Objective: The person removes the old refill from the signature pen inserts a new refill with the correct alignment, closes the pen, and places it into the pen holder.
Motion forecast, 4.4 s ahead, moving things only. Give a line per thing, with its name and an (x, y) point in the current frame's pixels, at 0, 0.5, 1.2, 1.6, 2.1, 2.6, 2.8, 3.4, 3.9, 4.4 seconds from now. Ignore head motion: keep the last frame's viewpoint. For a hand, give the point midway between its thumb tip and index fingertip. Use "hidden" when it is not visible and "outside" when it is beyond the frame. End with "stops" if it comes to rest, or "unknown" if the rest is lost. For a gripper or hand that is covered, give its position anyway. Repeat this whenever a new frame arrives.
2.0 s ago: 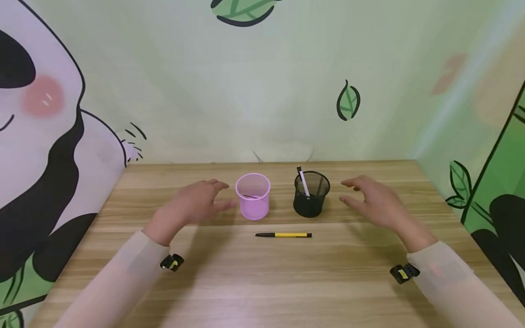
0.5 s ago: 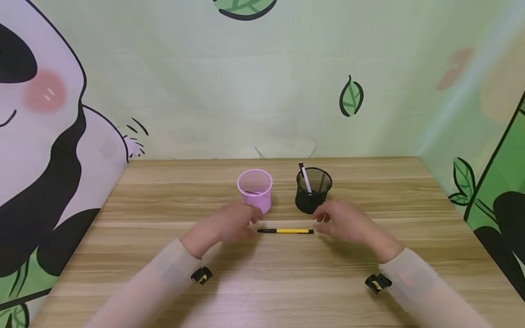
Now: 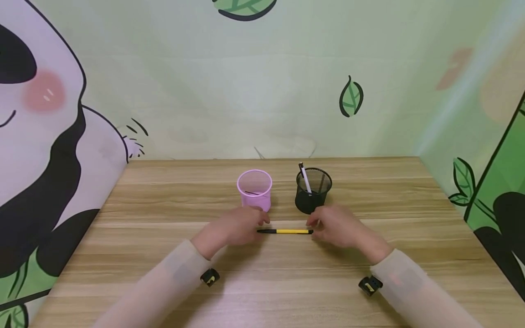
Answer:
yellow and black pen: (285, 231) (286, 232) (287, 233) (287, 232) (287, 230) (288, 228) (288, 227) (290, 222) (291, 214) (286, 211)
left hand: (263, 226) (266, 230) (264, 229) (265, 229) (263, 228) (267, 226) (270, 224) (278, 221) (282, 219) (285, 217)
right hand: (303, 225) (300, 226) (300, 227) (300, 225) (300, 224) (300, 223) (299, 223) (299, 215) (294, 209) (288, 218)

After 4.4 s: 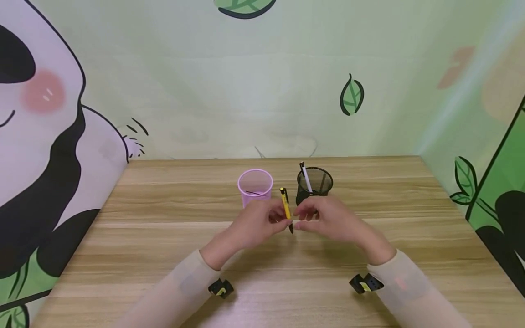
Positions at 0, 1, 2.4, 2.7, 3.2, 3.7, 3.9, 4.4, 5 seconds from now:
left hand: (286, 217) (279, 208) (275, 209) stops
right hand: (289, 217) (293, 221) (300, 209) (301, 208) (301, 207) (300, 208) (303, 203) (307, 206) (307, 207)

